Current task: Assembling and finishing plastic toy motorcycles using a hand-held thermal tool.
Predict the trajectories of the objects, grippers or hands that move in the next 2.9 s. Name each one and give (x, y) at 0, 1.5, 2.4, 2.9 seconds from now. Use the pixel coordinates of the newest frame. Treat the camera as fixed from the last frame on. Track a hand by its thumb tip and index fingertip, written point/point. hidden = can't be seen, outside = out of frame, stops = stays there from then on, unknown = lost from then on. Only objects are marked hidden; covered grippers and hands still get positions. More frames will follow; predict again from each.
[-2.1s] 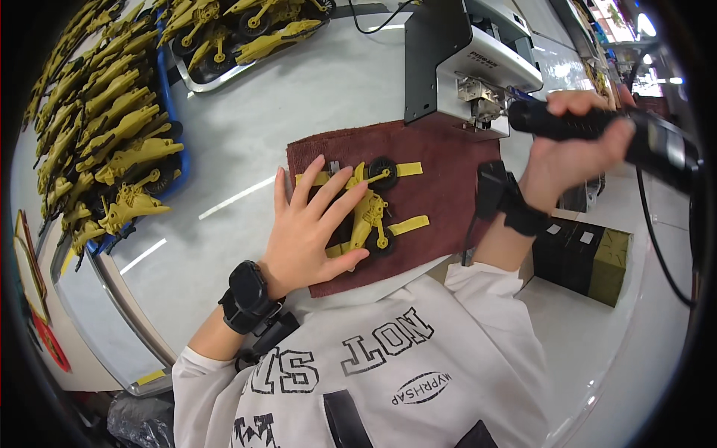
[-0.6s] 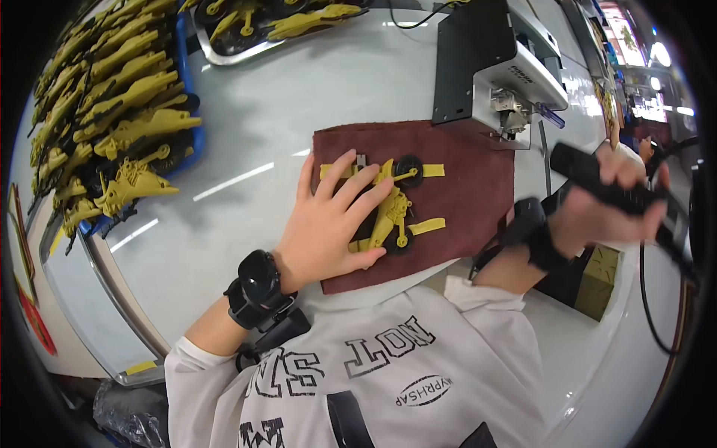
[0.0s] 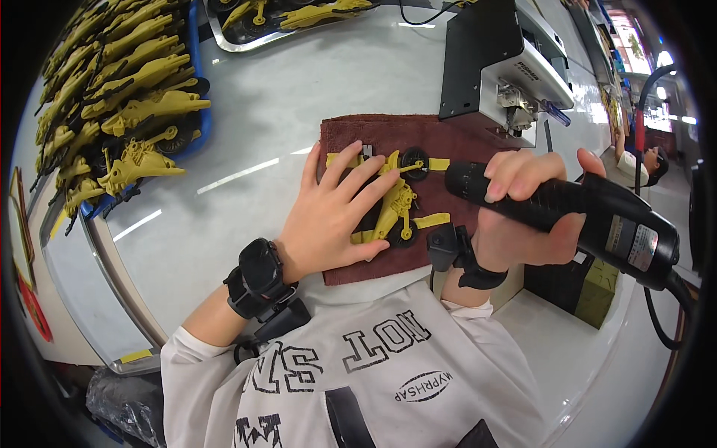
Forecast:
black electric screwdriver: (566, 211) (553, 260) (531, 234) (531, 246)
right hand: (584, 244)/(587, 139) (598, 314)/(615, 213) (555, 287)/(562, 180) (568, 322)/(586, 204)

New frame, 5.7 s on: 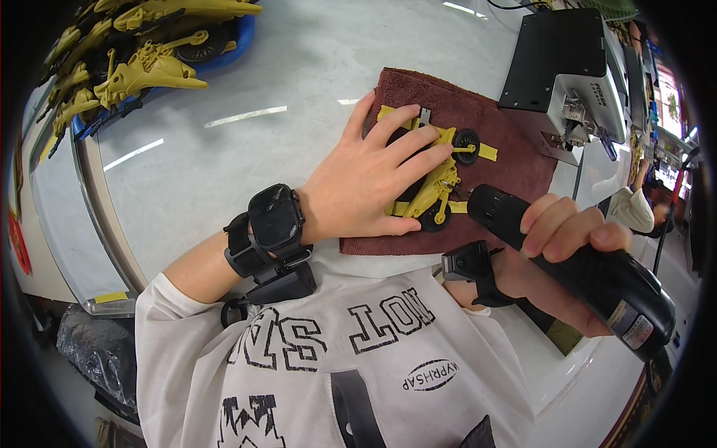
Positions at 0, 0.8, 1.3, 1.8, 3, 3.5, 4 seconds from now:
right hand: (611, 335)/(608, 239) (613, 339)/(617, 224) (612, 338)/(621, 209) (619, 347)/(657, 212) (611, 342)/(648, 220) (608, 341)/(626, 229) (613, 337)/(642, 207)

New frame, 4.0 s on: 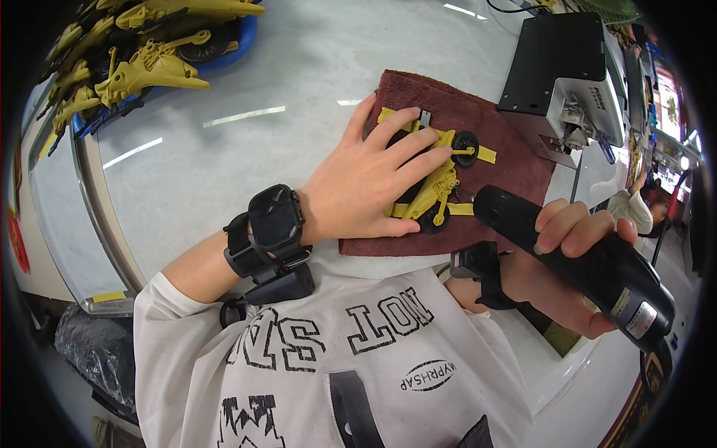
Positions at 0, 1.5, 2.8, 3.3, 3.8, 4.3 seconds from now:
black electric screwdriver: (578, 258) (573, 261) (552, 301) (599, 299) (578, 305) (532, 322)
left hand: (412, 223)/(446, 152) (411, 220)/(434, 190) (413, 226)/(445, 188) unknown
right hand: (610, 340)/(640, 211) (598, 329)/(619, 246) (548, 366)/(583, 287) (626, 369)/(654, 302) (599, 381)/(623, 319) (504, 396)/(548, 320)

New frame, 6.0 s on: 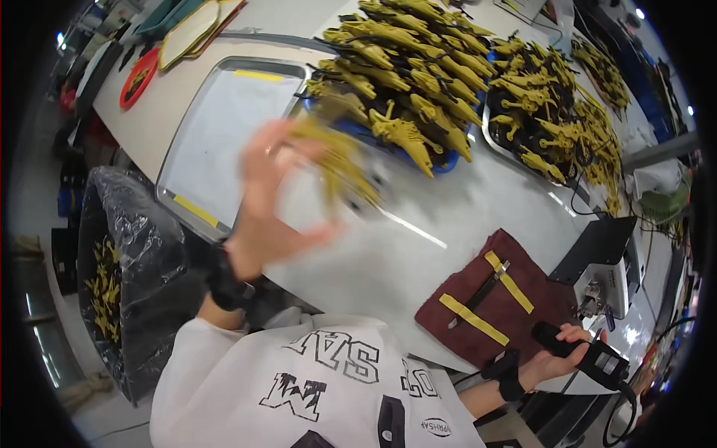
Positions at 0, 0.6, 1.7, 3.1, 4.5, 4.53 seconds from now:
black electric screwdriver: (580, 352) (565, 334) (538, 356) stops
yellow toy motorcycle: (334, 159) (219, 159) stops
left hand: (333, 211)/(318, 146) (433, 202)/(455, 179) (500, 227)/(509, 225) (546, 223)/(549, 240) (613, 234)/(627, 228) (613, 230)/(625, 220)
right hand: (588, 345)/(605, 329) (588, 330)/(587, 309) (396, 294)/(380, 262) (525, 308)/(533, 293) (286, 376)/(324, 398) (286, 375)/(324, 397)

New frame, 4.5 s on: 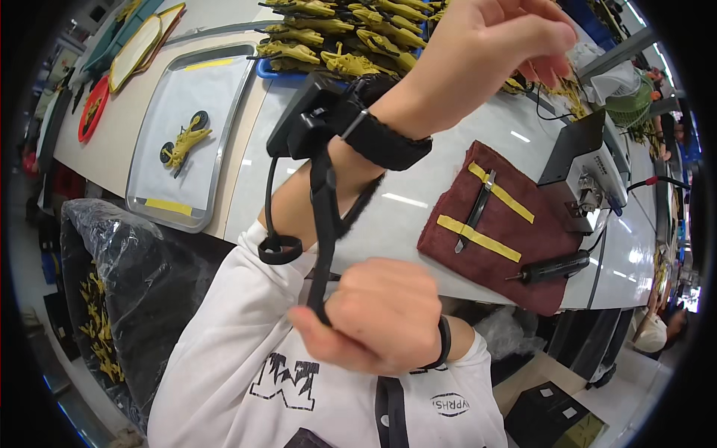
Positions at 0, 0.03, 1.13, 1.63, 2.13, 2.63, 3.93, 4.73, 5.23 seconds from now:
black electric screwdriver: (555, 268) (555, 268) (555, 268) (555, 268) (555, 268) (555, 268) (555, 268) (552, 271) (605, 298)
blue tray of stacked toy motorcycles: (345, 31) (345, 31) (345, 31) (345, 31) (345, 31) (345, 31) (356, 11) outside outside
left hand: (563, 28)/(577, 37) (563, 29)/(573, 35) outside unknown
right hand: (293, 313)/(347, 330) (292, 312)/(347, 329) (388, 187)/(409, 204) (385, 214)/(354, 174) (307, 341)/(306, 308) (364, 289)/(412, 224) (571, 259)/(594, 272) (550, 265)/(582, 271) (610, 285)/(615, 287)

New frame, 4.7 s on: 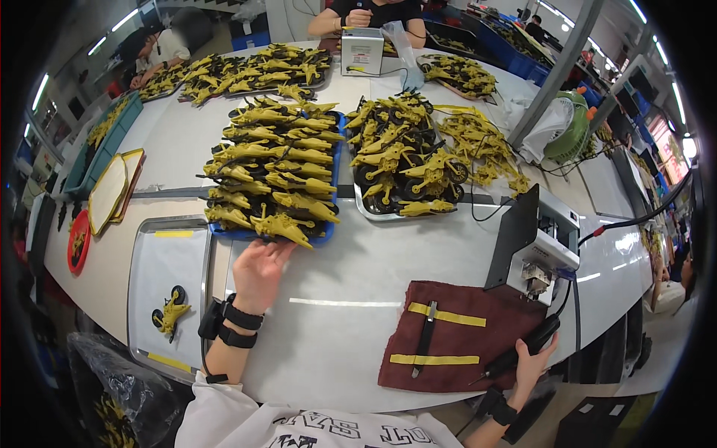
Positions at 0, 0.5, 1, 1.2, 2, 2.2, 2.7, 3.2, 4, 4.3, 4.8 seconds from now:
black electric screwdriver: (524, 347) (574, 360) (557, 339) (560, 346) (556, 360) (557, 356) stops
metal tray piled with toy motorcycles: (403, 155) (403, 155) (402, 161) (397, 180) (383, 198) (383, 199) (385, 206) (393, 225) (417, 205) (416, 200) (421, 207)
left hand: (263, 246)/(274, 232) (370, 271)/(370, 238) (374, 227)/(380, 220) (359, 249)/(367, 242) (333, 259)/(323, 237) (332, 258)/(329, 233) (331, 267)/(326, 240) (350, 294)/(349, 276) (393, 265)/(394, 249) (356, 223)/(354, 213) (375, 241)/(378, 244)
right hand: (521, 342)/(556, 332) (578, 346)/(586, 341) (550, 345)/(567, 323) (547, 346)/(563, 326) (559, 345)/(578, 342) (555, 339)/(581, 335) (563, 356)/(580, 335) (561, 350)/(574, 328) stops

